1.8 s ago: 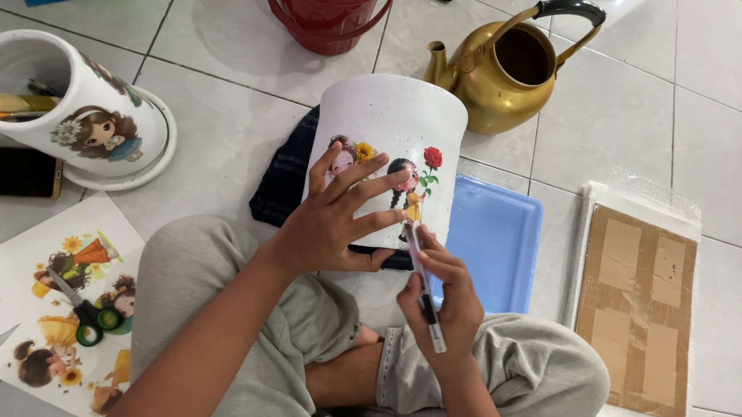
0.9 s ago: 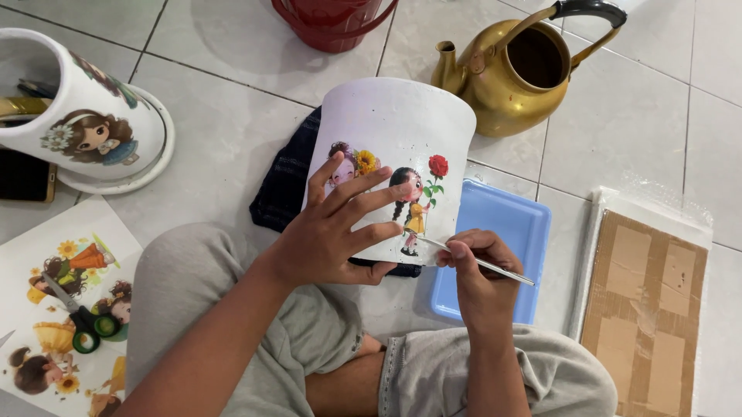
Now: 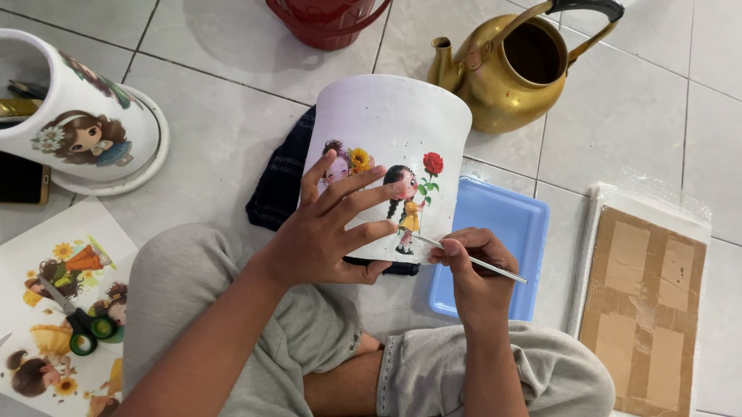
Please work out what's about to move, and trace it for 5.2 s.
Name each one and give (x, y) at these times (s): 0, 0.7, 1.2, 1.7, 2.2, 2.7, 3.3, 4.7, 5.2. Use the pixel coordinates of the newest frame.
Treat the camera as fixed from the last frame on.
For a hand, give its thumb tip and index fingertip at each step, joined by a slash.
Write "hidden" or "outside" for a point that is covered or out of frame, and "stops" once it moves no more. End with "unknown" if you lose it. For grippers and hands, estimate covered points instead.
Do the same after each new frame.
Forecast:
white pot with two girl decals: (387, 166) (385, 167) (385, 184) (379, 185) (375, 185) (375, 187) (372, 188) stops
slim silver craft knife: (466, 255) (464, 266) (452, 315) (440, 308) (436, 307) (415, 318) (411, 323) (399, 329) (397, 332)
left hand: (396, 259)/(388, 229) (394, 253)/(399, 227) (402, 270)/(412, 250) (397, 272)/(400, 246) (397, 271)/(403, 243) (403, 279)/(411, 247) (409, 276)/(415, 250) (410, 280)/(414, 252) (400, 277)/(404, 247)
right hand: (449, 240)/(448, 250) (444, 249)/(441, 247) (441, 299)/(448, 282) (430, 293)/(433, 277) (426, 292)/(429, 276) (407, 304)/(413, 291) (404, 308)/(412, 298) (395, 315)/(402, 312) (393, 316)/(394, 306)

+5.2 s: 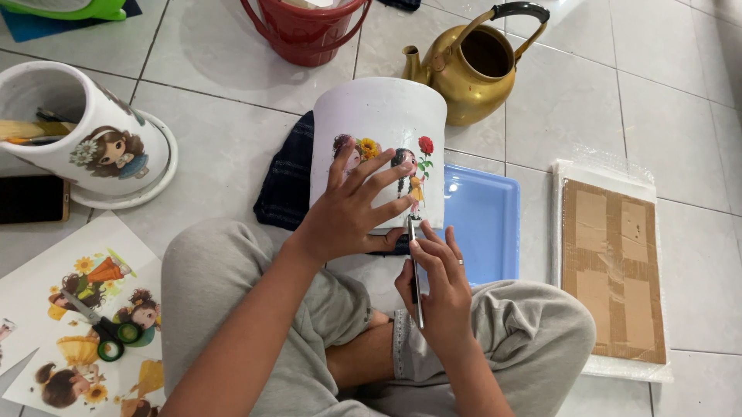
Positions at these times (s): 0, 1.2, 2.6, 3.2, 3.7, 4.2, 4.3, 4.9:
slim silver craft knife: (415, 272) (435, 246) (422, 261) (456, 236) (458, 231) (464, 228) (459, 234) (456, 238)
left hand: (412, 227)/(411, 202) (400, 219)/(402, 186) (402, 219)/(395, 189) (403, 221)/(396, 200) (402, 219)/(394, 197) (402, 220)/(400, 191) (403, 222)/(402, 191) (402, 218)/(405, 195)
right hand: (410, 262)/(410, 249) (422, 240)/(420, 225) (412, 250)/(409, 238) (444, 231)/(445, 213) (447, 222)/(448, 211) (455, 219)/(457, 211) (447, 226)/(450, 216) (447, 227)/(445, 220)

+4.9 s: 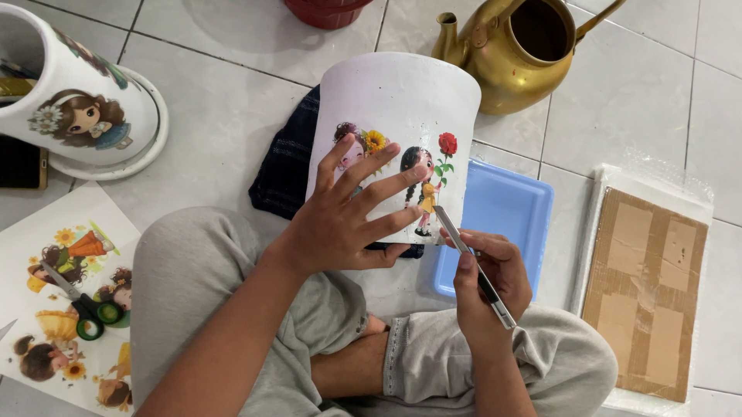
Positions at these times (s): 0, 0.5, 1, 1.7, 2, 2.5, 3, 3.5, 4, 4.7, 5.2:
white pot with two girl decals: (393, 147) (395, 148) (396, 147) (398, 146) (397, 146) (396, 145) (396, 144) (395, 149) (388, 162) stops
slim silver craft knife: (474, 268) (453, 277) (538, 227) (485, 218) (485, 214) (483, 209) (488, 205) (496, 217) (562, 266) outside (591, 258)
left hand: (412, 236)/(420, 210) (416, 239)/(405, 205) (427, 241)/(410, 217) (429, 242)/(404, 210) (427, 238)/(408, 212) (428, 238)/(407, 215) (427, 233)/(405, 211) (428, 253)/(428, 223) (384, 331)/(411, 330) outside (335, 128)/(333, 83)
right hand: (465, 252)/(465, 243) (443, 266)/(443, 253) (523, 224)/(524, 210) (474, 210)/(474, 218) (473, 207)/(472, 216) (473, 201)/(471, 209) (480, 198)/(472, 207) (489, 207)/(481, 217) (568, 257)/(548, 252) outside/(680, 402) (598, 249)/(567, 231)

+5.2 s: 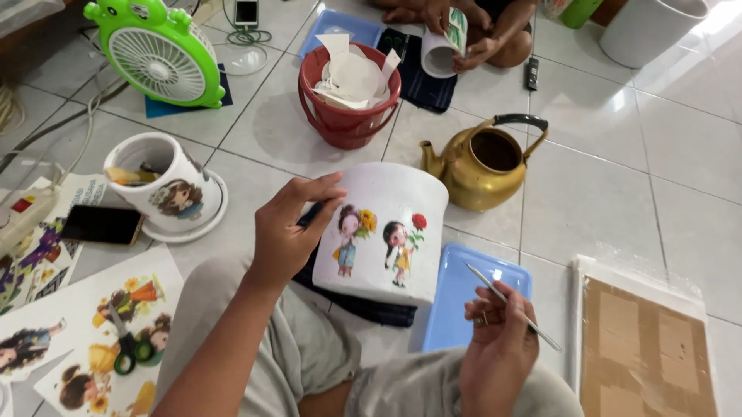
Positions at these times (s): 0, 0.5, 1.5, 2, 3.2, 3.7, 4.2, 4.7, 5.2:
slim silver craft knife: (512, 306) (504, 303) (433, 304) (434, 302) (419, 294) (412, 295) (402, 297) (398, 299) (397, 302)
left hand: (337, 200)/(337, 177) (355, 77)/(355, 26) (380, 294)/(402, 250) (379, 296)/(400, 251) (387, 293)/(401, 236) (386, 298)/(403, 237) (392, 286)/(408, 242) stops
right hand: (515, 298)/(496, 287) (512, 294)/(494, 285) (428, 291)/(430, 282) (430, 290)/(431, 283) (413, 285)/(415, 273) (406, 284)/(410, 273) (398, 287)/(406, 276) (396, 292)/(401, 279) (395, 293)/(400, 283)

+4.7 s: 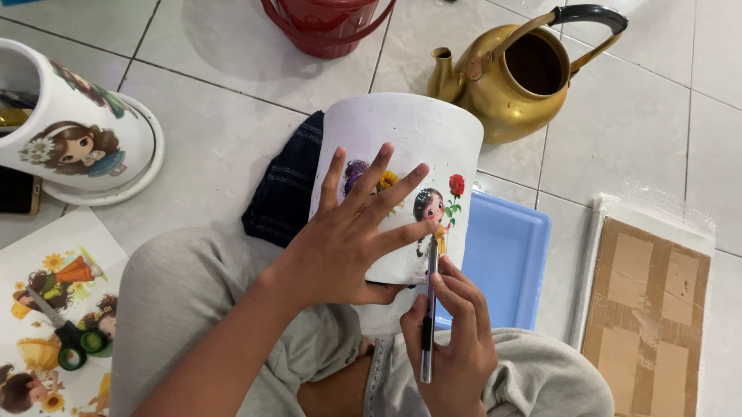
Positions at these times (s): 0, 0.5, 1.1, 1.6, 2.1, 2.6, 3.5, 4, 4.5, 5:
slim silver craft knife: (429, 308) (427, 313) (431, 316) (421, 319) (424, 319) (419, 323) (466, 313) (446, 291) (447, 291) (450, 309)
left hand: (417, 289)/(437, 224) (412, 285)/(440, 222) (409, 283)/(437, 223) (411, 285)/(436, 223) (411, 285)/(436, 221) (408, 284)/(436, 222) (404, 272)/(422, 253) (416, 293)/(427, 214) (417, 292)/(429, 217) (409, 286)/(410, 241)
right hand: (424, 294)/(433, 281) (423, 297)/(431, 286) (426, 302)/(429, 290) (416, 301)/(425, 294) (418, 308)/(424, 293) (412, 310)/(420, 300) (457, 301)/(466, 285) (434, 283)/(441, 263) (435, 281)/(443, 265) (437, 299)/(445, 273)

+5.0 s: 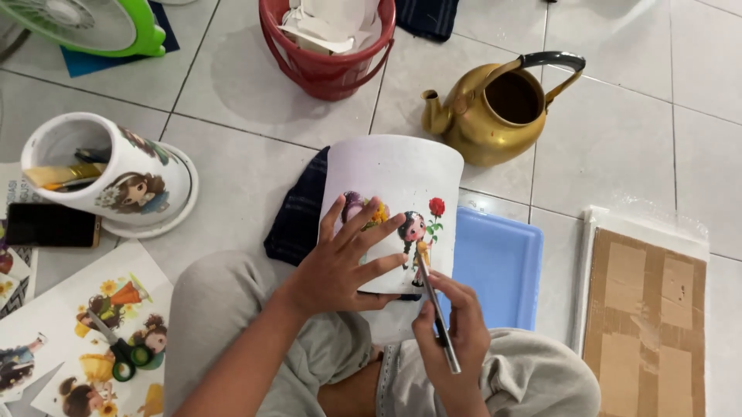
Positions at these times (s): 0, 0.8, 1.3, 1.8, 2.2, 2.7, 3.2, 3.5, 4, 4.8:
slim silver craft knife: (438, 313) (435, 302) (422, 305) (411, 306) (412, 309) (409, 314) (410, 319) (407, 319) (404, 321) (413, 326)
left hand: (404, 294)/(402, 257) (408, 300)/(412, 238) (411, 298)/(413, 239) (410, 297)/(414, 237) (411, 300)/(413, 245) stops
right hand: (427, 305)/(432, 282) (424, 298)/(429, 274) (413, 298)/(423, 277) (404, 298)/(413, 278) (404, 304)/(413, 282) (404, 303)/(412, 286) (403, 309)/(413, 291) (402, 308)/(410, 295) (400, 310)/(408, 295) (407, 315)/(410, 297)

